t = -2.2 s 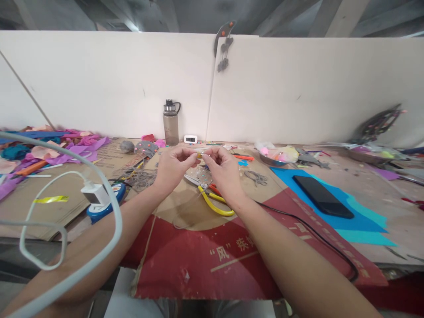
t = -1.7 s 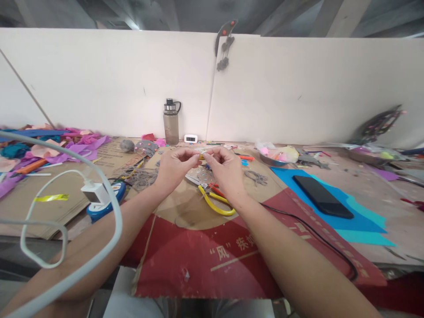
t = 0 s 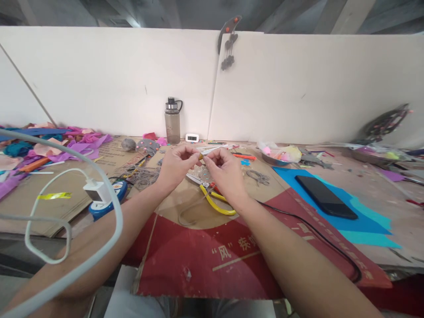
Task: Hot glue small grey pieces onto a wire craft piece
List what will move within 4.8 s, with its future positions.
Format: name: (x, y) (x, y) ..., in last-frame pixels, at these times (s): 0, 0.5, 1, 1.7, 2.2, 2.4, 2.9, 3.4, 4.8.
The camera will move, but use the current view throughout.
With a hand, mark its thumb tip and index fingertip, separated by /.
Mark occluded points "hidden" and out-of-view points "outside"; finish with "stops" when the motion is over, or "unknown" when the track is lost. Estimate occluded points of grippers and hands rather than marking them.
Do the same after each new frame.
yellow-tipped wire craft piece with grey yarn: (201, 156) (200, 155) (178, 140) (179, 141) stops
blue hot glue gun: hidden hidden (222, 171) (220, 168) (213, 139) (208, 142) (205, 146) stops
left hand: (202, 153)/(201, 155) (199, 152)/(198, 154) (175, 137)/(174, 139) (177, 138)/(176, 140) (180, 141)/(178, 146) stops
right hand: (206, 158)/(208, 162) (204, 157)/(206, 162) (177, 201)/(183, 205) (222, 174)/(222, 175) (211, 158)/(211, 146) (207, 160)/(206, 149) (205, 163)/(204, 154) (206, 162)/(204, 152) (206, 161)/(206, 149)

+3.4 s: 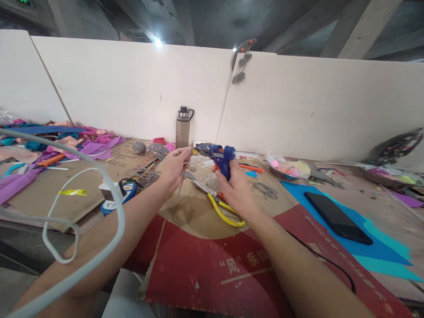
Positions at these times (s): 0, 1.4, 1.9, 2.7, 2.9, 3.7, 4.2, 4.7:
yellow-tipped wire craft piece with grey yarn: (194, 149) (194, 151) (190, 148) (209, 164) (211, 164) (213, 163) (217, 163) (217, 166)
blue hot glue gun: (221, 155) (221, 155) (227, 155) hidden hidden hidden (221, 176) (221, 176)
left hand: (195, 148)/(192, 152) (195, 147)/(192, 152) (190, 146)/(186, 149) (204, 162)/(208, 161) (206, 161)/(209, 161) (214, 161)/(212, 163) (217, 163)/(216, 164) (219, 165)/(218, 168)
right hand: (219, 171)/(217, 160) (218, 169)/(218, 157) (223, 168)/(226, 165) (214, 165)/(222, 163) (213, 164)/(219, 163) (218, 161)/(220, 166) (220, 161)/(219, 165) (219, 165)/(220, 169)

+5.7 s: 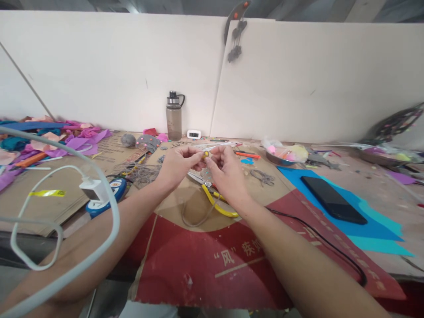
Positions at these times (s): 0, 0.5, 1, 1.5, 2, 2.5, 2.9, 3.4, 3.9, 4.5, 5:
yellow-tipped wire craft piece with grey yarn: (206, 155) (210, 153) (205, 154) (198, 145) (184, 136) (184, 137) (180, 136) (181, 134) stops
blue hot glue gun: (212, 167) (212, 167) (212, 167) (212, 167) (222, 168) (226, 143) (215, 140) (214, 142) stops
left hand: (208, 153)/(205, 158) (209, 153)/(209, 156) (205, 152)/(203, 156) (195, 143)/(195, 147) (184, 136)/(181, 140) (182, 137)/(181, 141) (178, 136)/(178, 138) (182, 136)/(180, 139) (183, 136)/(182, 141) stops
right hand: (208, 158)/(211, 155) (209, 154)/(211, 158) (208, 156)/(212, 152) (184, 186)/(184, 191) (221, 172)/(229, 175) (222, 159)/(221, 151) (210, 160)/(211, 152) (210, 160)/(209, 144) (211, 160)/(208, 150) stops

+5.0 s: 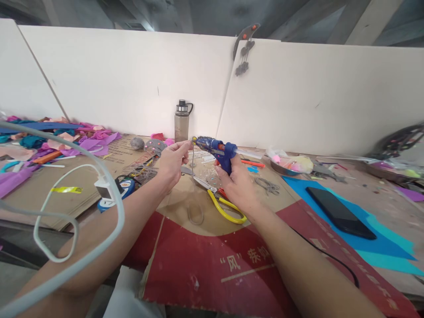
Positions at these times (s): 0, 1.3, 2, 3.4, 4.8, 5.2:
yellow-tipped wire craft piece with grey yarn: (193, 140) (206, 151) (211, 155) (206, 155) (213, 169) (214, 170)
left hand: (193, 143)/(192, 146) (201, 152)/(203, 151) (208, 154)/(206, 157) (207, 152)/(206, 155) (215, 168)/(212, 169) (216, 172)/(213, 170)
right hand: (218, 166)/(217, 154) (213, 159)/(220, 155) (212, 155)/(215, 161) (210, 166)/(211, 171) (217, 166)/(215, 170) (222, 165)/(222, 169)

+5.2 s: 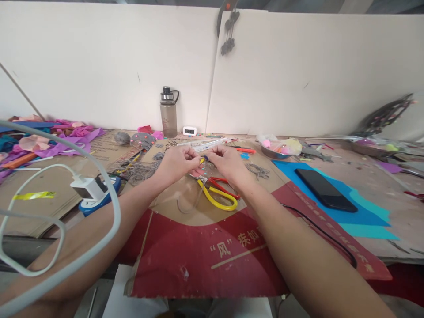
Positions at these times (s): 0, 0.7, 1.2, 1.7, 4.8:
yellow-tipped wire craft piece with grey yarn: (201, 160) (201, 162) (198, 152) (197, 159) (181, 167)
left hand: (203, 162)/(200, 161) (203, 164)/(200, 163) (197, 150)/(193, 155) (199, 155)/(196, 158) (184, 165)/(182, 166)
right hand: (209, 154)/(209, 158) (205, 159)/(203, 160) (194, 156)/(201, 151) (203, 153)/(201, 153) unknown

